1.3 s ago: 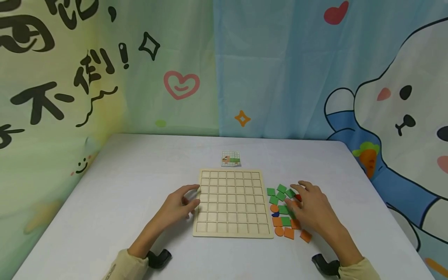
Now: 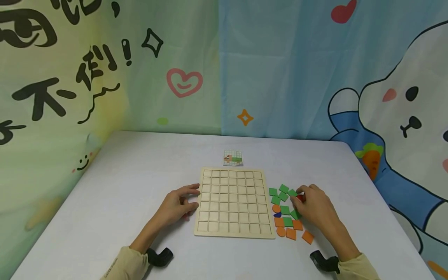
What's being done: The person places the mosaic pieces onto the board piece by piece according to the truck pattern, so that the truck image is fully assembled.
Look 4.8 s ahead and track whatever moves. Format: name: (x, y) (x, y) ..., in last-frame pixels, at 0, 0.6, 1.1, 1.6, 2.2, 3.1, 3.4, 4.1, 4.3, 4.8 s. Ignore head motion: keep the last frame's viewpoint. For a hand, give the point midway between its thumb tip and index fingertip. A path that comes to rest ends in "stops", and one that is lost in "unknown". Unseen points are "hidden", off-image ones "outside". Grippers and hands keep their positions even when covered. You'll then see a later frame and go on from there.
green square mosaic tile: (293, 194) (293, 194) (293, 194) (294, 193) (288, 193) (271, 197) (267, 198) (263, 199) stops
right hand: (298, 196) (298, 196) (298, 196) (299, 193) (294, 193) (276, 195) (273, 196) (268, 198) stops

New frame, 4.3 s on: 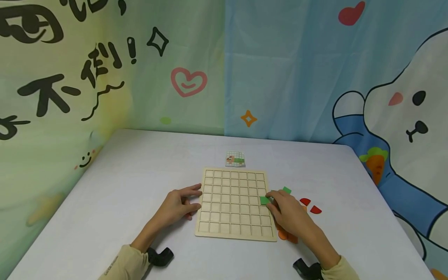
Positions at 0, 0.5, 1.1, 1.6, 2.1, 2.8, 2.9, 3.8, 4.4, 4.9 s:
right hand: (270, 200) (269, 200) (268, 200) (272, 197) (285, 193) (293, 191) stops

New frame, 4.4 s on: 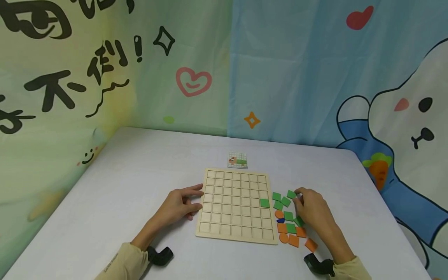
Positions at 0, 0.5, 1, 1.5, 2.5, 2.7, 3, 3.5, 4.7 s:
green square mosaic tile: (291, 194) (289, 196) (283, 200) (274, 206) (266, 212) stops
right hand: (298, 196) (295, 196) (288, 201) (280, 207) (273, 210) stops

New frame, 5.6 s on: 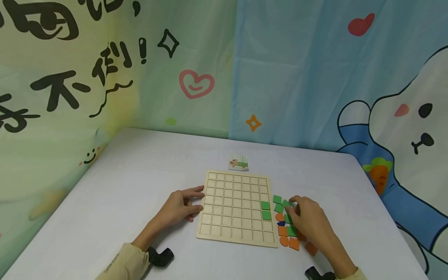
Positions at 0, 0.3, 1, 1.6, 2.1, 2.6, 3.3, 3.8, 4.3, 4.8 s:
green square mosaic tile: (287, 204) (287, 204) (289, 203) (278, 202) (267, 203) (259, 204) (257, 204) stops
right hand: (291, 204) (292, 205) (295, 204) (284, 202) (272, 202) (265, 203) (262, 203) stops

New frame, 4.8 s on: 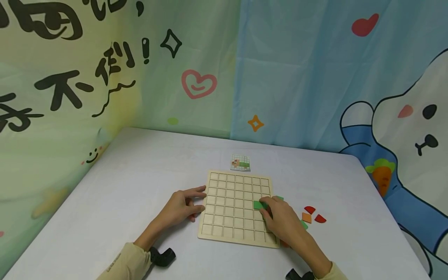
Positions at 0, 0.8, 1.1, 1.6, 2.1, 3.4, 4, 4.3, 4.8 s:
right hand: (264, 205) (265, 202) (273, 201) (285, 200) (286, 199) (287, 200) (288, 199) (288, 199) (284, 200)

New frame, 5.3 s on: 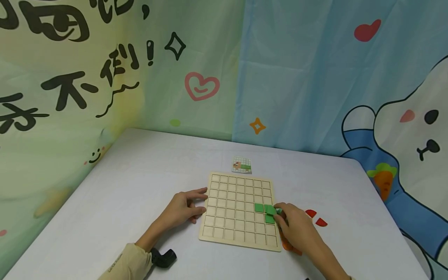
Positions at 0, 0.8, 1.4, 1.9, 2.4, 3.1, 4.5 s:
green square mosaic tile: (271, 211) (262, 217) stops
right hand: (276, 210) (267, 216) (265, 216) (266, 216) (274, 215) (290, 213) (297, 222)

